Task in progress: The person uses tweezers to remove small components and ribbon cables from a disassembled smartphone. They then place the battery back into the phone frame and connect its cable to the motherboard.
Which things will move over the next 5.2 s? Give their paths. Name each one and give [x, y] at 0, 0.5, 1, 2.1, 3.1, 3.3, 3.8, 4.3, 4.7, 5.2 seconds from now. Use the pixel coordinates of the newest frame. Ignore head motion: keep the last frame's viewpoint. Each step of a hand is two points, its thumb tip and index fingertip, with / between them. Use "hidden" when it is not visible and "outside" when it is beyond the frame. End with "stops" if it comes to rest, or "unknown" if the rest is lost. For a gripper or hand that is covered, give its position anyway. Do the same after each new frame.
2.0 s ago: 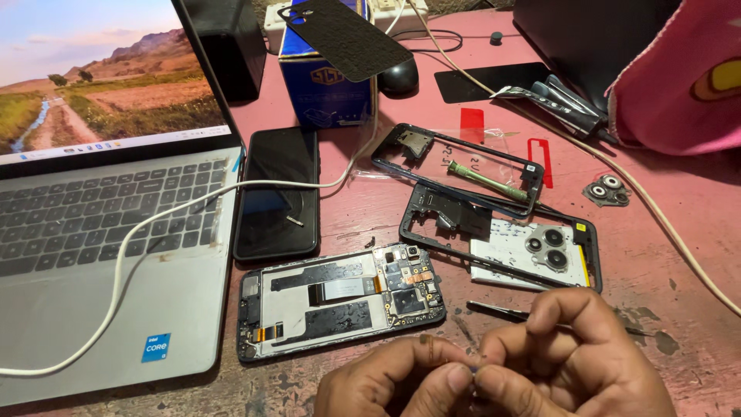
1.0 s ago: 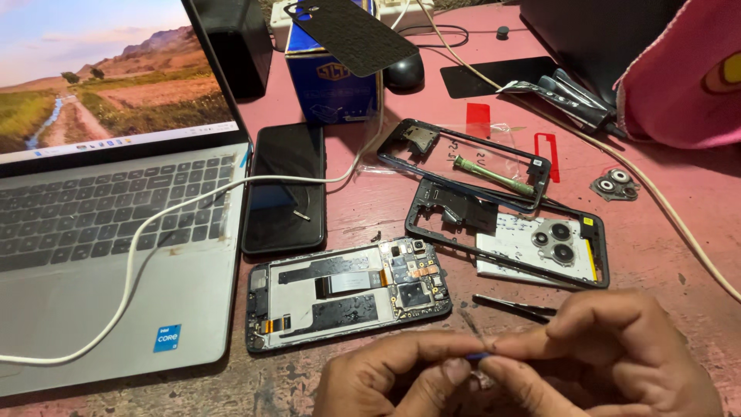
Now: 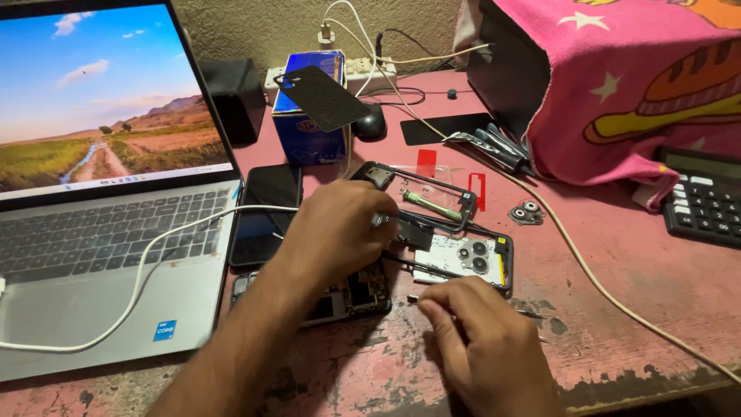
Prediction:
black phone mid-frame with graphite sheet: [454, 247] [454, 247] [454, 247] [446, 257] [409, 320] [387, 345] [379, 355] [370, 357] [379, 367] [384, 372]
small blue side button with orange flex cable: [415, 299] [425, 297] hidden [494, 242] [464, 264] [433, 277] [399, 320] [399, 341] [405, 339] [400, 346]
left hand: [393, 229]/[390, 210] [361, 203]/[370, 187] [328, 323]/[337, 256] [395, 276]/[408, 259] [309, 383]/[328, 246] [320, 366]/[326, 256] [337, 340]/[359, 311] [356, 359]/[351, 303] [321, 317]/[375, 322] [337, 329]/[364, 318]
right hand: [426, 304]/[428, 300] [431, 300]/[429, 296] [429, 296]/[431, 291] [496, 252]/[497, 252] [480, 276]/[465, 289] [452, 287]/[437, 313] [426, 313]/[421, 306] [421, 344]/[423, 334] [426, 336]/[425, 327] [421, 355]/[419, 337]

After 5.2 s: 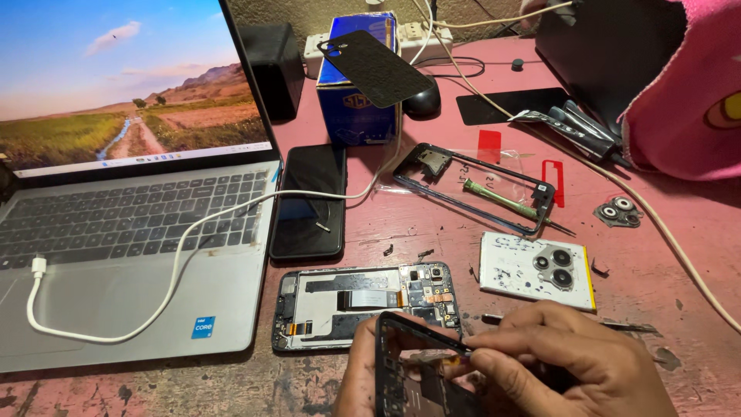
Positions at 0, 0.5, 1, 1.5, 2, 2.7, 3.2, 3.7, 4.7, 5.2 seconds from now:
black phone mid-frame with graphite sheet: [440, 376] [443, 377] [441, 379] [442, 379] [443, 378] [437, 378] [443, 380] [446, 381] [458, 384] [447, 385]
small blue side button with orange flex cable: [463, 352] [466, 353] [460, 356] [467, 356] [466, 352] [466, 356] [474, 361] [480, 361] [484, 361] [486, 361]
left hand: [393, 330]/[421, 318] [417, 354]/[414, 320] [424, 363]/[414, 323] [429, 362]/[418, 321] [420, 352]/[417, 319] [403, 338]/[416, 325] [432, 358]/[422, 326] [438, 360]/[438, 323] [424, 349]/[428, 329] [434, 366]/[423, 327]
right hand: [488, 366]/[485, 344] [486, 365]/[491, 352] [485, 365]/[486, 342] [482, 369]/[491, 355] [482, 368]/[493, 357] [490, 393]/[478, 352] [498, 375]/[497, 358] [503, 366]/[501, 352] [535, 348]/[524, 336] [507, 378]/[504, 362]

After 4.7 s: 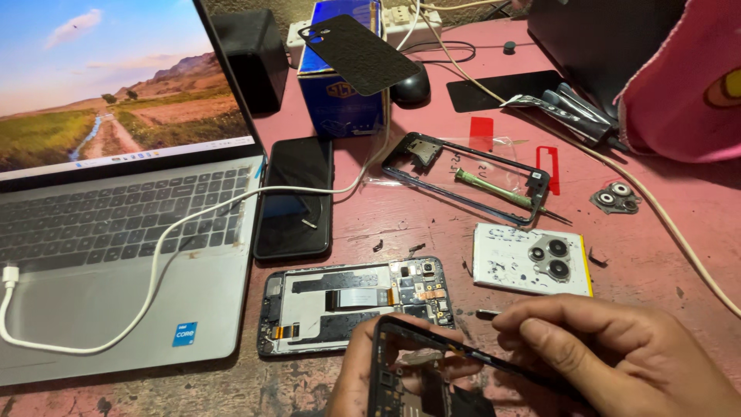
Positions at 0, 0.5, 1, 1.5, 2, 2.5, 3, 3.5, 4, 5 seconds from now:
black phone mid-frame with graphite sheet: [452, 380] [441, 382] [440, 384] [437, 386] [439, 388] [440, 385] [444, 387] [442, 388] [440, 389] [462, 404]
left hand: [416, 346]/[420, 325] [427, 364]/[415, 323] [425, 366]/[415, 322] [432, 378]/[414, 319] [437, 381]/[418, 323] [430, 366]/[420, 324] [406, 349]/[407, 318] [417, 364]/[413, 323] [427, 374]/[412, 324] [451, 372]/[451, 352]
right hand: [531, 340]/[520, 329] [503, 373]/[499, 356] [496, 373]/[489, 348] [492, 368]/[483, 349] [490, 372]/[480, 349] [503, 371]/[479, 347] [529, 370]/[515, 356] [503, 372]/[506, 370] [504, 376]/[491, 360] [475, 392]/[465, 352]

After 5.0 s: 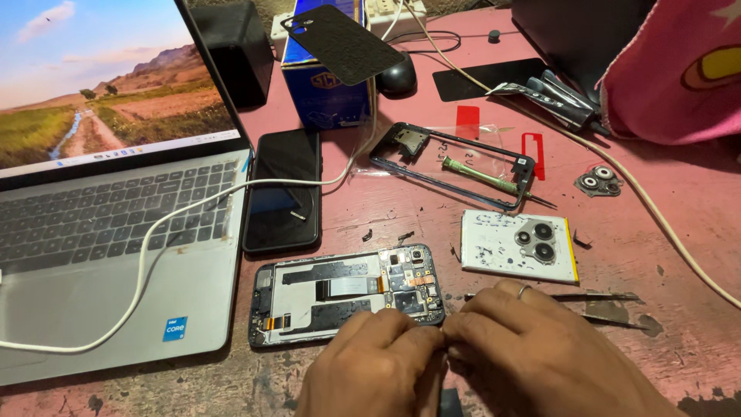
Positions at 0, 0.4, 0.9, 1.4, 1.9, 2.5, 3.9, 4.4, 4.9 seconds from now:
black phone mid-frame with graphite sheet: [449, 388] [506, 371] [543, 381] [534, 365] [527, 351] [486, 392] [477, 407] stops
black metal tweezers: [573, 301] [551, 305] [593, 275] [692, 231] [635, 277] [575, 341] [533, 323] stops
small blue side button with orange flex cable: hidden hidden hidden hidden [447, 369] [439, 397] [442, 409] stops
left hand: [438, 357]/[438, 338] [435, 357]/[436, 342] [471, 396]/[473, 377] [467, 412]/[469, 391] [429, 378]/[438, 365] [412, 403]/[427, 395] [413, 408]/[431, 395] [409, 406]/[432, 401] [415, 410]/[434, 403]
right hand: [462, 376]/[451, 338] [574, 321]/[574, 284] [609, 304]/[600, 277] [671, 295]/[638, 269] [646, 296]/[647, 267] [549, 368]/[542, 332] [512, 360]/[509, 336] stops

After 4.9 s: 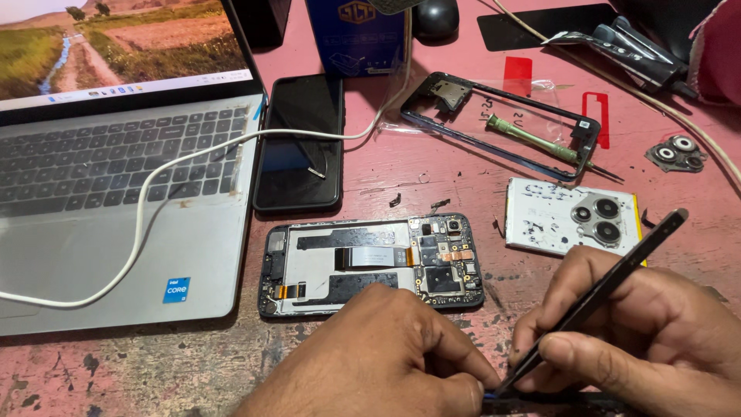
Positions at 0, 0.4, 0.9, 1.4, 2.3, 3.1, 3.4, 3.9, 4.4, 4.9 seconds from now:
black metal tweezers: [593, 301] [590, 305] [603, 309] [605, 309] [596, 304] [596, 304] [585, 298] [580, 298] [611, 310] [623, 318]
left hand: [462, 394]/[480, 386] [467, 393]/[476, 390] [471, 395]/[477, 391] [470, 396]/[474, 392] [473, 398]/[478, 394] [471, 399]/[477, 392] [473, 399]/[477, 394] [474, 399]/[476, 395] [473, 399]/[478, 394] [484, 400]/[484, 392]
right hand: [558, 344]/[557, 317] [554, 349]/[559, 320] [562, 353]/[562, 326] [565, 353]/[562, 326] [558, 350]/[559, 322] [566, 343]/[560, 318] [560, 335]/[555, 313] [555, 338]/[549, 316] [563, 354]/[559, 330] [573, 362]/[571, 338]

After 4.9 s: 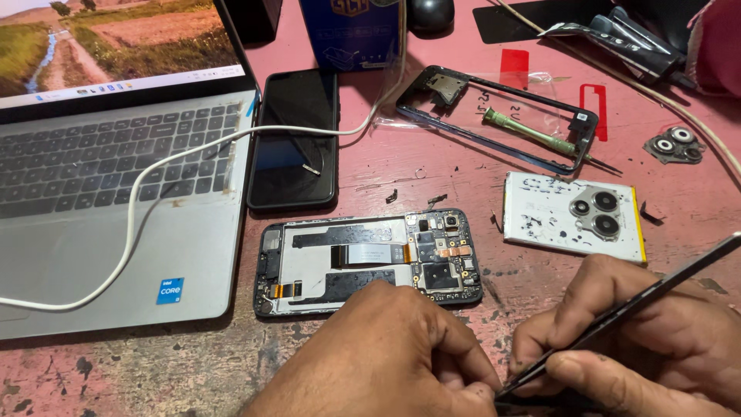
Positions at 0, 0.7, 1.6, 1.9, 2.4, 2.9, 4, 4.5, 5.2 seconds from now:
black phone mid-frame with graphite sheet: [538, 405] [541, 377] [537, 376] [548, 378] [494, 372] [447, 356] [436, 300] [459, 302] [459, 306]
black metal tweezers: [619, 315] [629, 360] [625, 343] [724, 275] [517, 349] [550, 289] [650, 240] [616, 294] [622, 308]
small blue side button with orange flex cable: hidden hidden hidden [488, 376] [488, 347] [489, 321] hidden hidden hidden
left hand: [481, 398]/[482, 389] [478, 381]/[478, 382] [477, 381]/[478, 383] [461, 385]/[470, 384] [472, 382]/[487, 367] [369, 257]/[452, 244] [480, 324]/[476, 300] [487, 322]/[471, 312] [483, 323]/[469, 292]
right hand: [571, 359]/[568, 335] [561, 359]/[574, 346] [584, 355]/[600, 342] [706, 241]/[693, 242] [521, 389]/[495, 341] [528, 335]/[525, 312] [679, 212]/[592, 239] [551, 297]/[567, 287] [543, 308]/[558, 305]

